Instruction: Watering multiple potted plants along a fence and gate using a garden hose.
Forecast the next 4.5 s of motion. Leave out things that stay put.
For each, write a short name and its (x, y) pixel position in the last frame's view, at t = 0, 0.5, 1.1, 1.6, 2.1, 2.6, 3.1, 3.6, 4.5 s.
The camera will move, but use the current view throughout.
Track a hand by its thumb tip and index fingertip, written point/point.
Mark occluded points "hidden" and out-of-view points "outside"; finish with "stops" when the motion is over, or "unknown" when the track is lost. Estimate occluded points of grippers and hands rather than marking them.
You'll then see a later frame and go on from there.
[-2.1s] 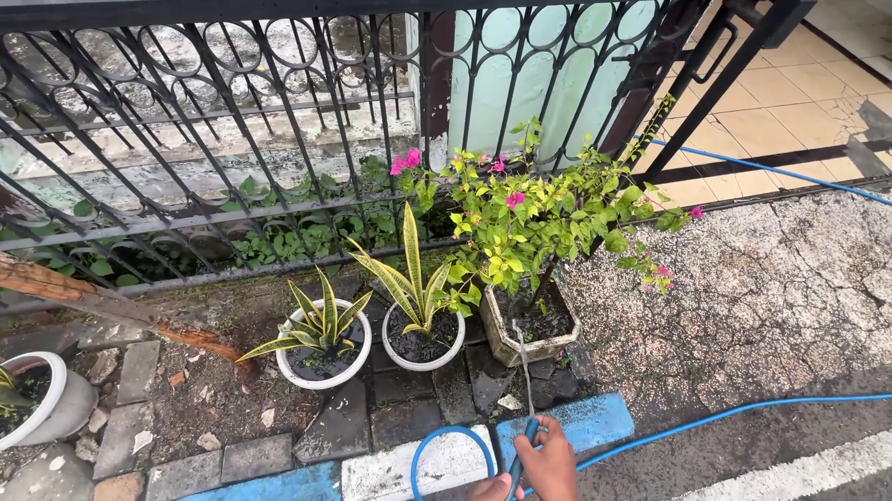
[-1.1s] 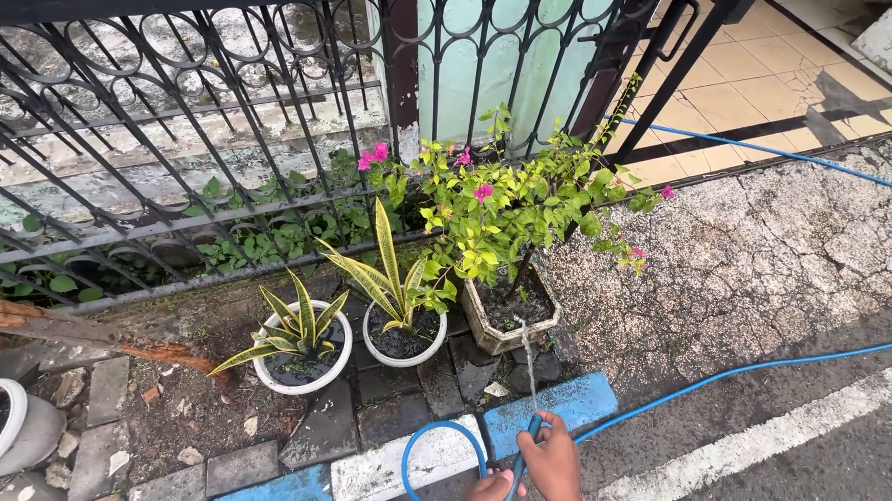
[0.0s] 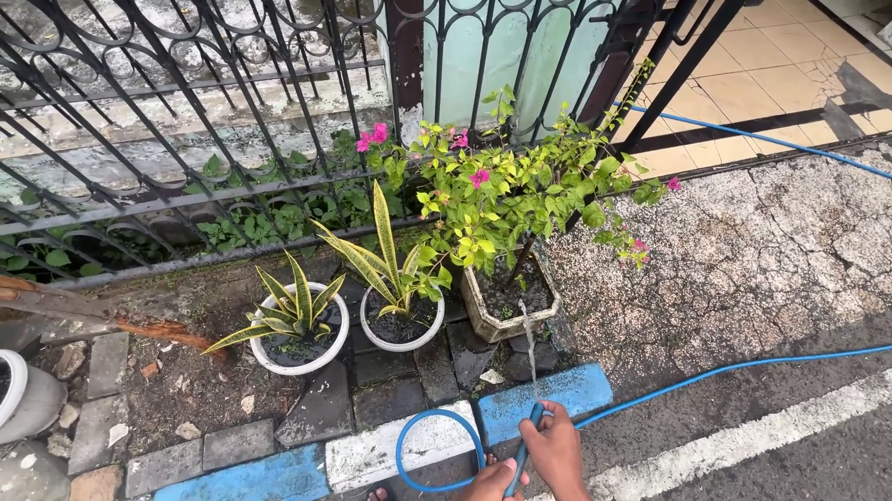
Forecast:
blue garden hose: (532, 426) (527, 428) (521, 429) (511, 476) outside outside outside outside outside
left hand: (511, 456)/(529, 478) (507, 458)/(526, 479) (501, 458)/(517, 479) outside outside outside outside outside outside
right hand: (526, 423)/(535, 407) (522, 427)/(530, 412) (515, 426)/(522, 413) (500, 475)/(523, 452) outside outside outside outside outside

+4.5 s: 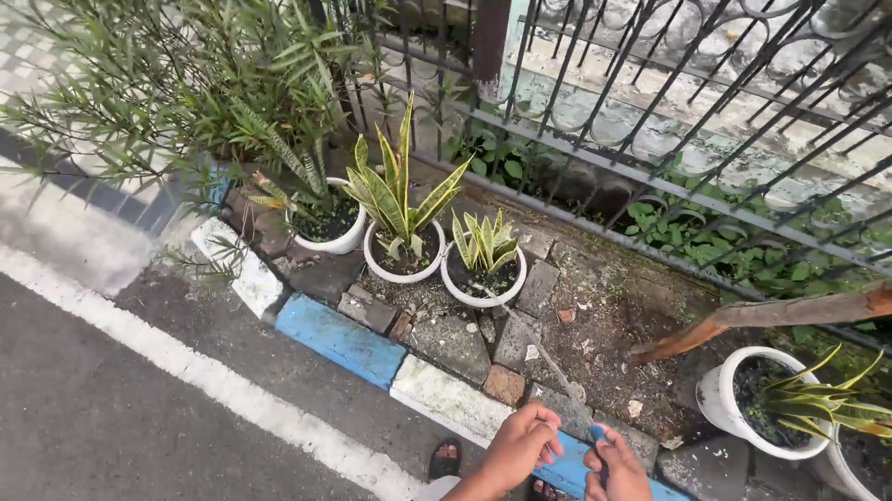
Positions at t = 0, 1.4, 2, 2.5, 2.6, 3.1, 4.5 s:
blue garden hose: (598, 437) (614, 447) (615, 452) (621, 454) (620, 452) (619, 466) (597, 473)
left hand: (550, 425)/(558, 426) (555, 435)/(562, 434) (551, 435)/(560, 435) (550, 436)/(557, 435) (549, 435)/(556, 435) (551, 440)/(558, 439) (552, 443)/(557, 440)
right hand: (600, 438)/(593, 427) (614, 450)/(605, 432) (616, 459)/(607, 440) (623, 459)/(612, 442) (623, 461)/(610, 442) (621, 471)/(609, 452) (600, 479)/(586, 460)

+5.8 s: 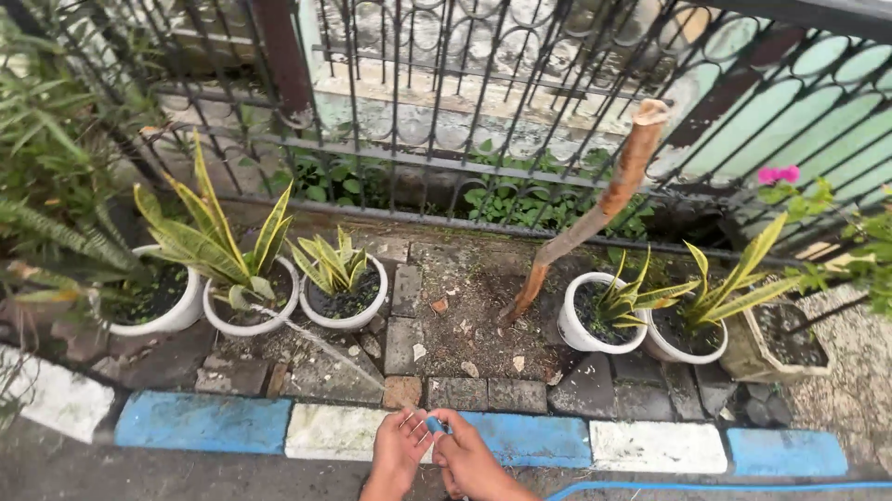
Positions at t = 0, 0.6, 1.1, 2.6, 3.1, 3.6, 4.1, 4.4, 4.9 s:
blue garden hose: (435, 424) (434, 425) (434, 424) (434, 429) (439, 424) (416, 431) (411, 431) (415, 430) (417, 424)
left hand: (403, 414)/(408, 411) (404, 422)/(412, 420) (408, 420)/(414, 417) (401, 415)/(404, 413) (402, 405)/(406, 404) (386, 410)/(391, 400) (378, 416)/(389, 408) stops
right hand: (436, 434)/(424, 420) (438, 435)/(425, 420) (437, 432)/(423, 420) (440, 440)/(422, 422) (441, 432)/(429, 424) (416, 436)/(401, 424) (413, 440)/(398, 423) (416, 439)/(402, 422) (420, 432)/(405, 419)

